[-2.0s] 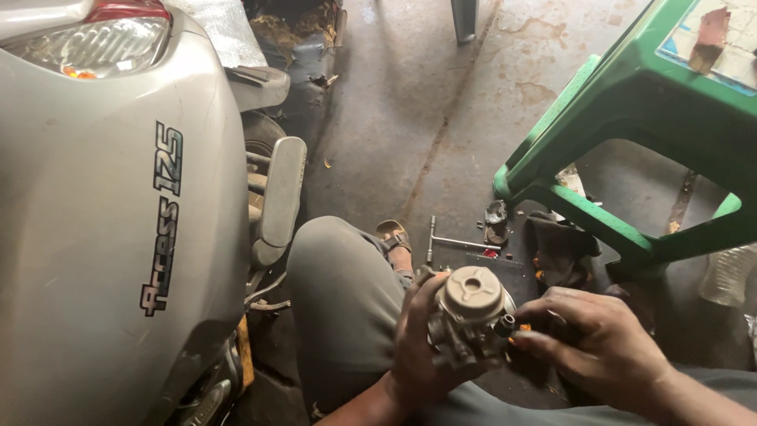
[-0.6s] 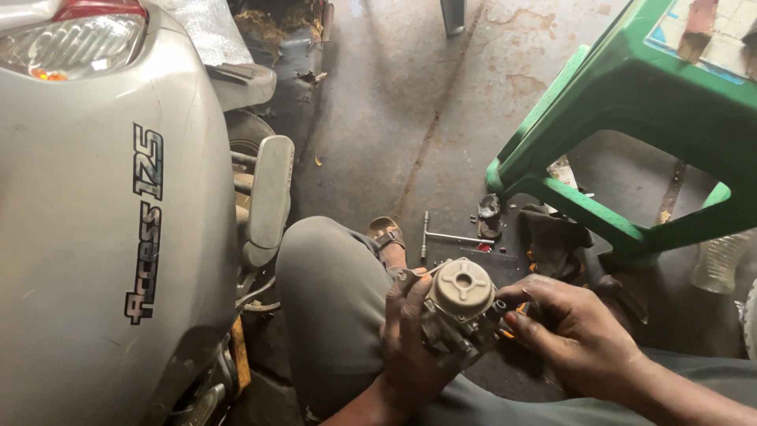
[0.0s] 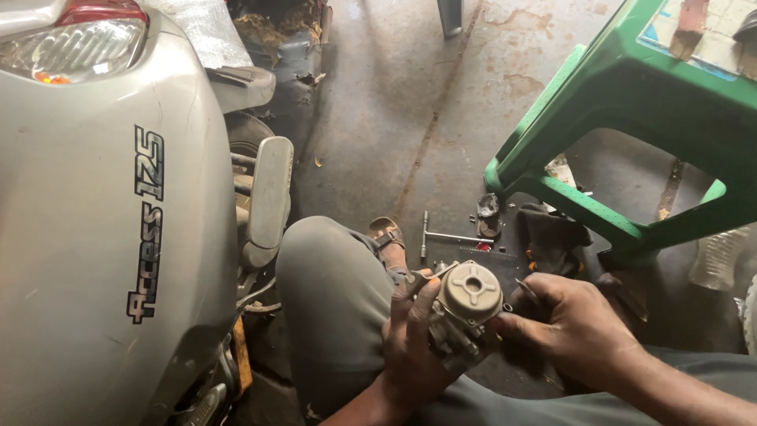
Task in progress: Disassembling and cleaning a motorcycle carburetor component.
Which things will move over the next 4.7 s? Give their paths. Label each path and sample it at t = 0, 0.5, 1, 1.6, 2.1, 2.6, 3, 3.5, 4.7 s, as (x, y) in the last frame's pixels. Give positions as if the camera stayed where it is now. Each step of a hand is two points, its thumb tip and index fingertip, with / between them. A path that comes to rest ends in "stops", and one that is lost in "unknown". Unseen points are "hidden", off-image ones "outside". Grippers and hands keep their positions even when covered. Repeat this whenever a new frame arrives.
metal carburetor with round cap: (467, 309) (467, 309) (466, 309) (463, 308) (462, 312) (464, 323) (457, 369) (464, 391) (443, 353)
black choke plunger with spring: (506, 310) (505, 309) (505, 308) (504, 307) (508, 308) (515, 310) (536, 343) (545, 364) hidden
dark-handled screwdriver: (532, 301) (530, 300) (532, 299) (534, 301) (545, 298) (557, 302) (575, 330) (584, 350) (575, 303)
left hand: (491, 346)/(432, 279) (489, 344)/(430, 279) (484, 339)/(429, 280) (484, 342)/(429, 277) (491, 350)/(424, 282) (497, 362)/(426, 292) (491, 416)/(414, 343) (478, 398)/(425, 363) (457, 373)/(403, 322)
right hand: (501, 325)/(511, 314) (499, 324)/(512, 313) (495, 322)/(504, 313) (499, 318)/(494, 308) (509, 317)/(503, 302) (518, 321)/(514, 304) (548, 351)/(533, 334) (551, 375)/(537, 350) (552, 305)/(545, 288)

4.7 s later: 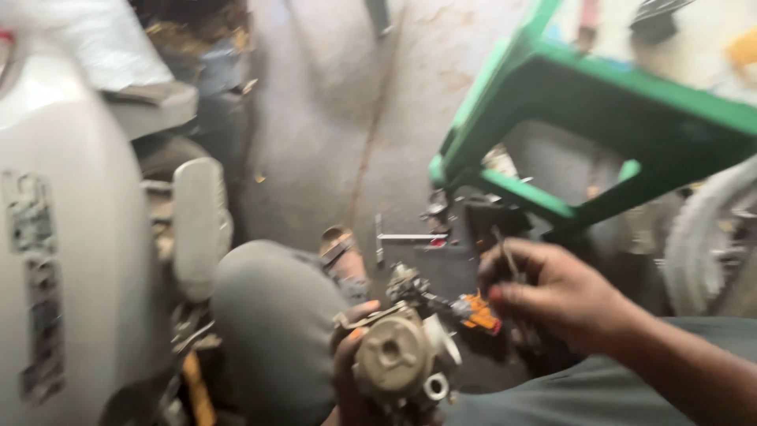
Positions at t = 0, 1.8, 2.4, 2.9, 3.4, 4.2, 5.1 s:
metal carburetor with round cap: (399, 357) (424, 360) (424, 400) (433, 402) (435, 397) (438, 388) (429, 391)
dark-handled screwdriver: (518, 290) (583, 246) (519, 413) (521, 416) (524, 420) (515, 404) (532, 391)
left hand: (414, 375)/(355, 333) (446, 406)/(376, 325) outside/(374, 363) outside/(394, 365) outside/(393, 363) outside/(411, 363) outside/(384, 362)
right hand: (497, 294)/(491, 278) (616, 242)/(600, 223) (589, 396)/(582, 385) unknown

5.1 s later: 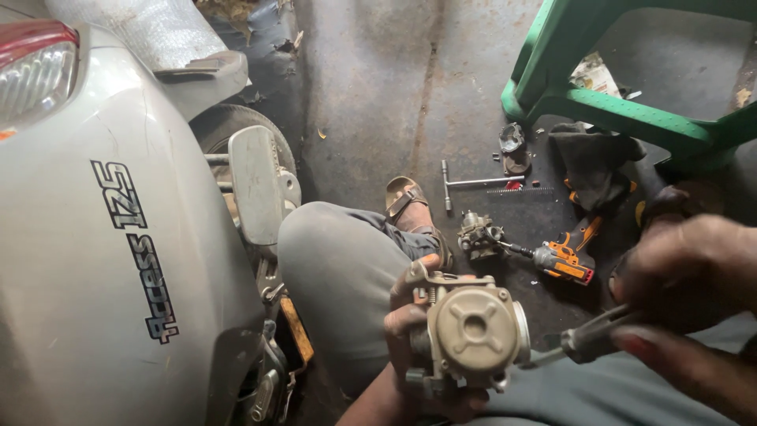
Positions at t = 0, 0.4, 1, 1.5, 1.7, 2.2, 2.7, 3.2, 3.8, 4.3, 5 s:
metal carburetor with round cap: (471, 331) (478, 267) (517, 248) (512, 237) (501, 182) (433, 150) (407, 383) hidden hidden hidden hidden
dark-handled screwdriver: (594, 337) (553, 265) (553, 272) (556, 277) (568, 258) (586, 243) (537, 239) (551, 223) (614, 189) outside outside
small brass carburetor screw: hidden hidden hidden hidden hidden hidden hidden hidden (572, 199) (521, 155) (497, 147)
left hand: (483, 402)/(427, 304) (488, 313)/(434, 230) (529, 253)/(559, 199) (524, 248)/(529, 200) (506, 220)/(475, 132) (376, 156)/(428, 102) (389, 385)/(407, 353) (457, 356)/(476, 346) (575, 208)/(572, 199) (519, 157)/(519, 156) (484, 155)/(494, 144)
right hand: (627, 326)/(641, 275) (569, 235)/(542, 246) (540, 208)/(515, 224) (530, 215)/(500, 228) (549, 210)/(505, 218) (568, 230)/(538, 229) (537, 248)/(542, 244) (536, 246)/(557, 236) (581, 198)/(575, 204) outside outside

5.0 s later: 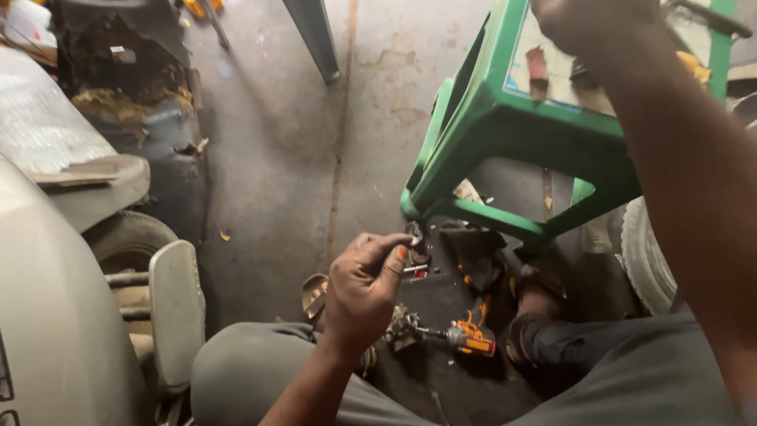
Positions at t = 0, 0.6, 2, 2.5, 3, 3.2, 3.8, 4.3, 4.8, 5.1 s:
dark-handled screwdriver: (591, 40) (562, 11) stops
small brass carburetor screw: (413, 243) (411, 256) hidden hidden hidden hidden hidden (469, 301) (465, 291) (462, 286)
dark cleaning rag: (473, 248) (471, 254) (456, 268) (477, 296) (465, 284) (462, 285) (474, 312) (476, 298) (489, 330) (489, 292)
left hand: (403, 251)/(410, 240) (410, 266)/(411, 253) (446, 275)/(452, 290) (476, 299)/(461, 294) (478, 306)/(455, 311) (478, 305)/(462, 308) (474, 312)/(460, 306) (466, 294)/(466, 306) (472, 298)/(463, 309) (452, 283)/(465, 303)
right hand: (538, 15)/(545, 16) (477, 265)/(496, 259) (484, 304)/(468, 281) (477, 299)/(480, 286) (481, 312)/(488, 303) (476, 309)/(482, 302) (480, 303)/(478, 302) (498, 308)/(494, 292) (481, 295)/(478, 291) (501, 269)/(495, 273)

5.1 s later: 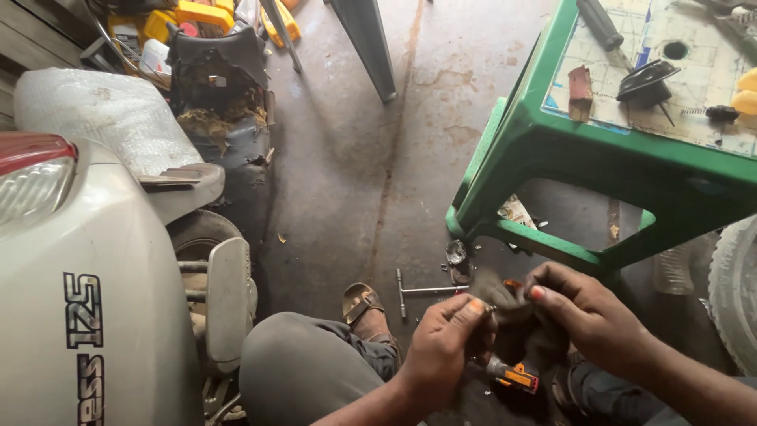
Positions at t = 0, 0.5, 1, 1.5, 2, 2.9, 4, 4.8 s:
small brass carburetor screw: (490, 309) (495, 309) (493, 310) (497, 309) (500, 318) (473, 283) (494, 285) (482, 279)
dark cleaning rag: (520, 317) (526, 348) (524, 349) (536, 351) (526, 336) hidden hidden (546, 279)
reddish sandpaper piece: (580, 92) (580, 92) (580, 92) (580, 92) (580, 92) (580, 92) (506, 310) (494, 316)
left hand: (479, 304)/(492, 327) (487, 309)/(502, 328) (489, 313)/(494, 304) (490, 316)/(492, 308) (496, 320)/(494, 318) (466, 286)/(468, 304) (486, 285)/(486, 297) (475, 280)/(475, 289)
right hand: (535, 294)/(530, 299) (510, 307)/(500, 312) (504, 306)/(497, 314) (517, 306)/(500, 307) (512, 327)/(507, 319) (569, 157)/(593, 128) (507, 314)/(500, 306) (495, 318)/(486, 316)

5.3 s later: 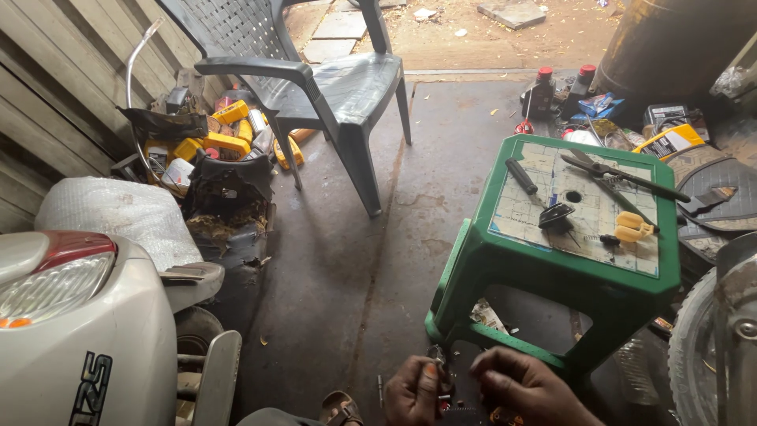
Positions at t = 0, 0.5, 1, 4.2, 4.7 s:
small brass carburetor screw: (440, 364) (454, 380) (467, 392) hidden hidden
reddish sandpaper piece: (464, 390) (480, 373) (468, 392) (474, 391) (485, 381)
left hand: (431, 365)/(440, 374) (441, 380)/(450, 395) (460, 398)/(458, 404) unknown
right hand: (488, 381)/(473, 374) (506, 378)/(494, 372) (492, 406)/(494, 399) (479, 383)/(489, 383) (483, 376)/(492, 379)

